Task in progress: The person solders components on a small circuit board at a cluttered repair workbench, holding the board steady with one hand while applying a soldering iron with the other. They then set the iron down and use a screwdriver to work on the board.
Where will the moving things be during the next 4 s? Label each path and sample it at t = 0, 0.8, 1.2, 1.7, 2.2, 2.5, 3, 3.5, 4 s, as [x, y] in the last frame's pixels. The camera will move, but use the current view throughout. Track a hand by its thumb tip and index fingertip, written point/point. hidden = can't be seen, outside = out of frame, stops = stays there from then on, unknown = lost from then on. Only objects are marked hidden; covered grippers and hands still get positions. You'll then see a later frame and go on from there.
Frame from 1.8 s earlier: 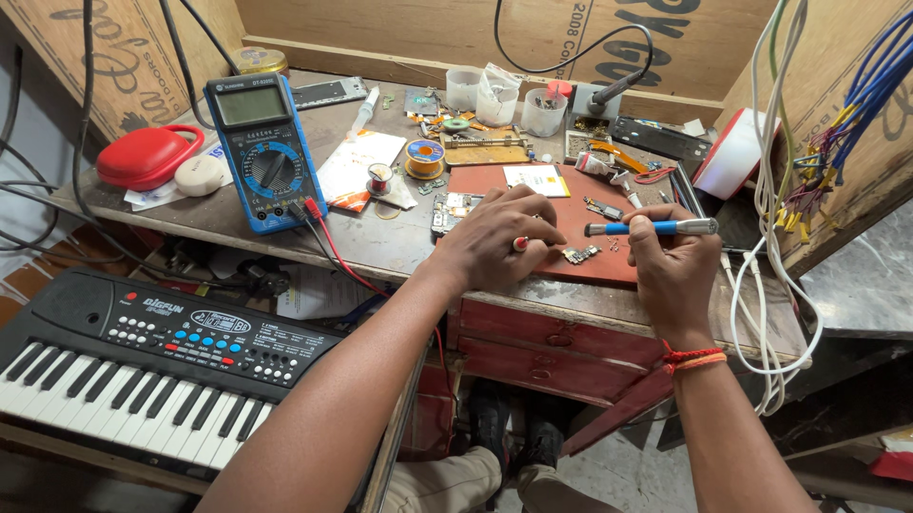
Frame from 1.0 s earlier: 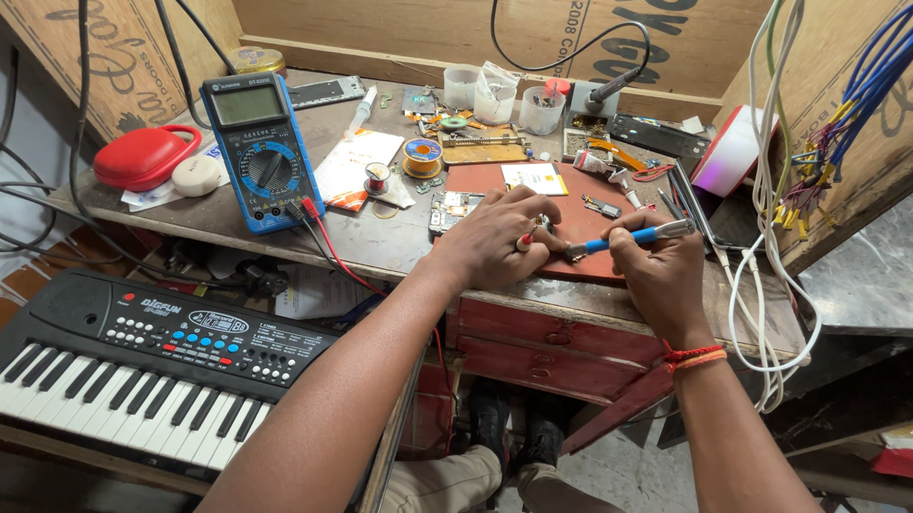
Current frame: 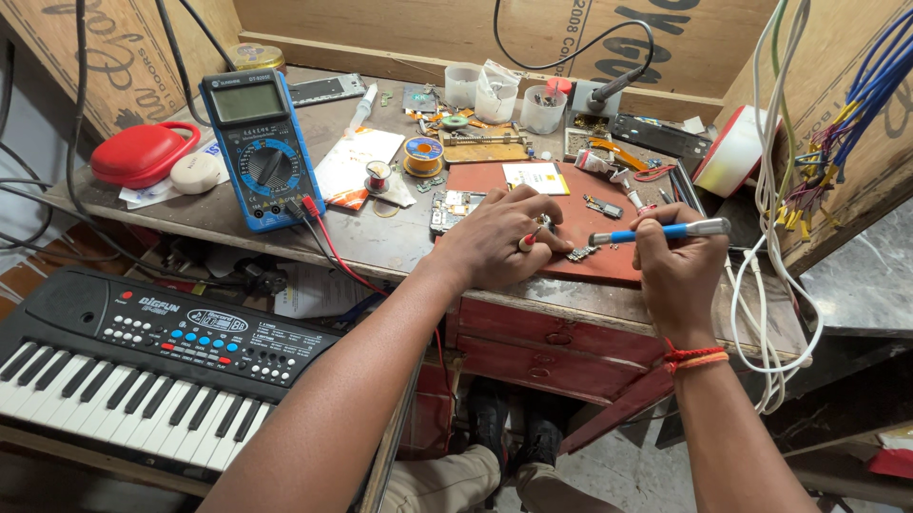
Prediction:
blue-handled metal tool: [660, 232] [665, 230] [665, 231] [645, 235] [673, 215] [663, 225] [650, 233] stops
right hand: [644, 218]/[635, 229] [651, 213]/[640, 222] [651, 214]/[640, 224] [628, 223]/[621, 234] [666, 199]/[651, 205] [645, 207]/[636, 220] [630, 227]/[624, 232] stops

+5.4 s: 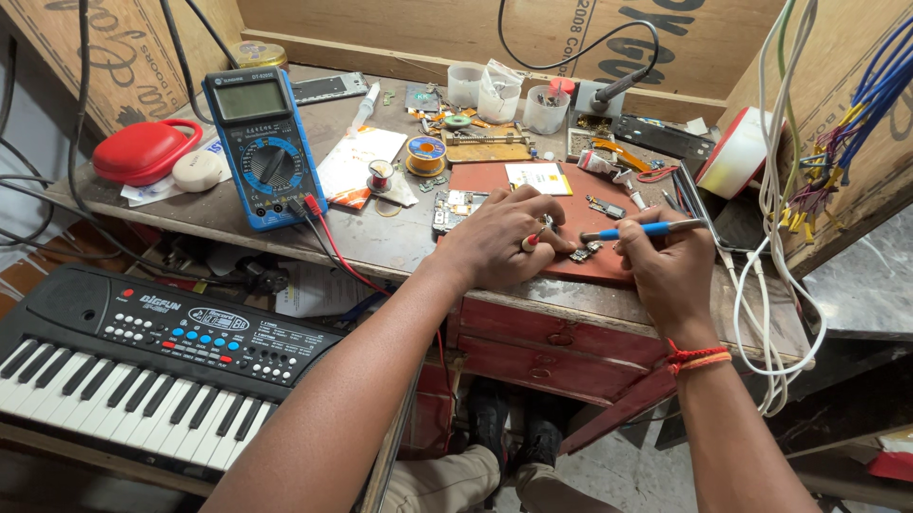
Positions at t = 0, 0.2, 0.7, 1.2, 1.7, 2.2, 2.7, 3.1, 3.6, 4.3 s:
blue-handled metal tool: [645, 231] [644, 232] [648, 233] [671, 228] [656, 230] [663, 232] [670, 228] [661, 221] [630, 229] [636, 225]
left hand: [543, 248]/[568, 253] [543, 249]/[568, 254] [548, 248]/[573, 252] [546, 246]/[571, 251] [546, 248]/[570, 253] [546, 248]/[572, 251] [546, 247]/[568, 253] [543, 250]/[568, 253] [540, 249]/[570, 251] [543, 248]/[560, 235]
right hand: [627, 222]/[625, 232] [622, 224]/[620, 232] [625, 223]/[619, 232] [650, 215]/[645, 226] [635, 220]/[629, 228] [639, 220]/[636, 231] [648, 214]/[640, 224] [637, 208]/[627, 199] [607, 234]/[601, 219] [594, 251]/[605, 220]

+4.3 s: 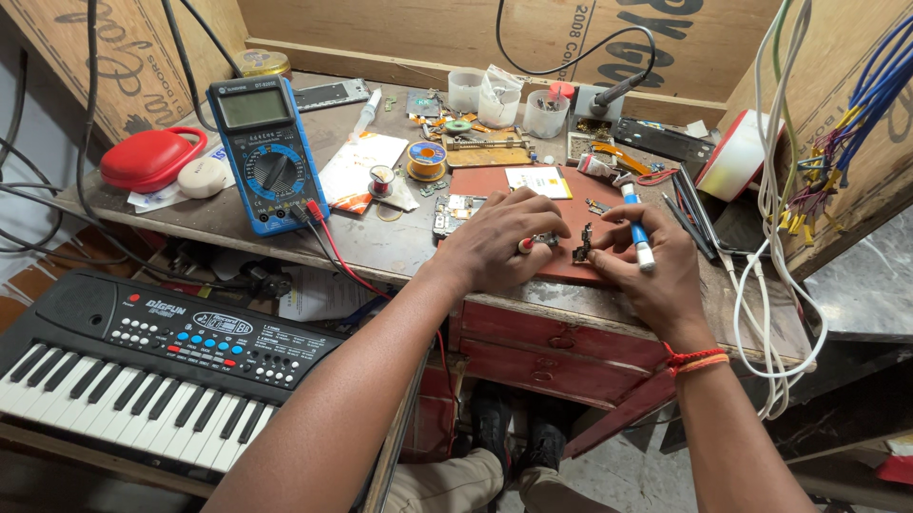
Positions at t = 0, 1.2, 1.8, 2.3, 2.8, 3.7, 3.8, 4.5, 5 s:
blue-handled metal tool: [636, 228] [677, 231] [683, 223] [677, 226] [675, 241] [702, 248] [677, 254] [666, 258] [661, 256]
red and cream screwdriver: [526, 245] [522, 239] [510, 246] [520, 245] [471, 233] [477, 246] [481, 244] [491, 247] [490, 244]
left hand: [544, 251]/[560, 238] [542, 245]/[554, 227] [552, 229]/[555, 208] [514, 225]/[528, 182] [511, 188]/[501, 191] [509, 204]/[505, 202] [512, 204]/[501, 202] [513, 213]/[507, 204] [509, 204]/[507, 200]
right hand: [595, 254]/[606, 223] [725, 213]/[651, 208] [679, 216]/[696, 209] [669, 219]/[680, 213] [685, 224]/[655, 236] [696, 281]/[709, 268] [676, 286]/[684, 279] [661, 288]/[674, 294] [625, 273]/[629, 266]

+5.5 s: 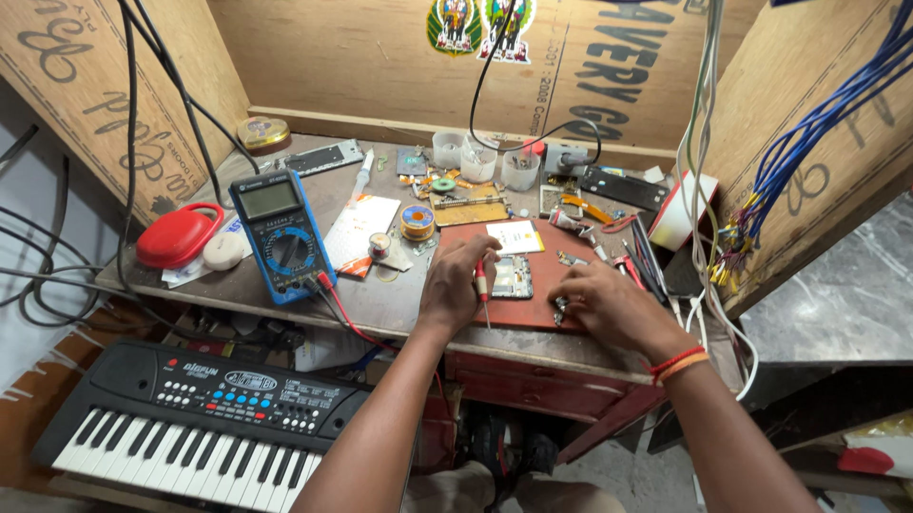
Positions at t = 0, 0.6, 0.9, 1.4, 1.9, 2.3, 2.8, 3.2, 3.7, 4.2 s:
small circuit board: [559, 309] [548, 289] [550, 293] [550, 295] [545, 255] [536, 257] [527, 270] [525, 275] [526, 272] [538, 258]
left hand: [490, 255]/[494, 249] [493, 253]/[494, 247] [489, 256]/[498, 244] [489, 264]/[493, 251] [498, 263]/[497, 252] [497, 270]/[499, 261] [488, 295]/[509, 250] [491, 289]/[508, 248] [486, 287]/[506, 249] [484, 284]/[505, 247]
right hand: [566, 313]/[556, 303] [552, 294]/[558, 279] [566, 303]/[554, 278] [565, 309]/[556, 289] [545, 263]/[552, 247] [533, 271]/[542, 251] [528, 284]/[532, 264] [527, 284]/[529, 264] [530, 285]/[532, 263] [536, 273]/[545, 248]

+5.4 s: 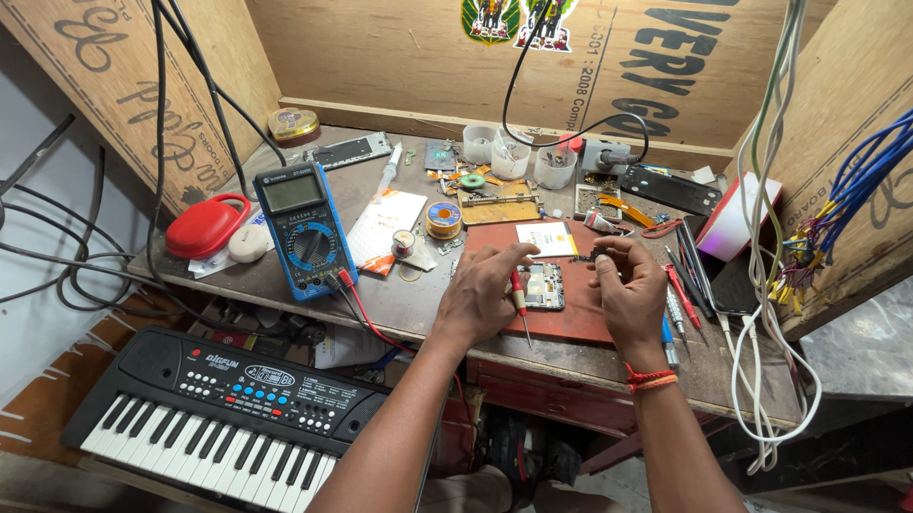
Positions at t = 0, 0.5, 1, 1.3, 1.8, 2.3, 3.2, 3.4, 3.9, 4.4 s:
small circuit board: [586, 258] [585, 264] [585, 260] [575, 260] [560, 276] stops
right hand: [599, 255]/[596, 246] [595, 257]/[594, 254] [576, 276]/[586, 245] [570, 274]/[580, 251] [560, 282]/[572, 270] [557, 285]/[564, 265] [558, 289]/[562, 272] [559, 289]/[563, 271] [563, 288]/[555, 269] [564, 284]/[557, 267]

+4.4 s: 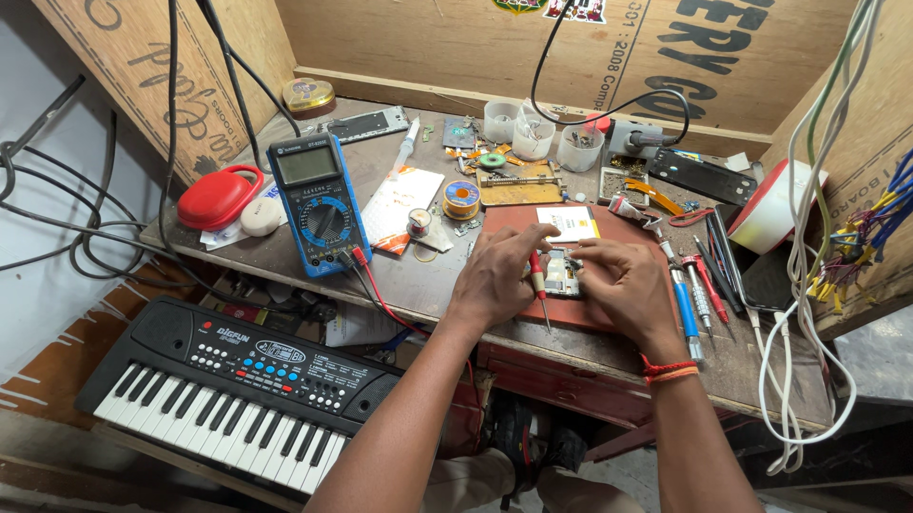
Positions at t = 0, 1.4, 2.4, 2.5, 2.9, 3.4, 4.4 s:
right hand: [583, 271]/[576, 254] [583, 268]/[587, 246] [579, 268]/[585, 242] [576, 268]/[583, 242] [574, 269]/[584, 244] [591, 258]/[590, 245] [604, 245]/[601, 230]

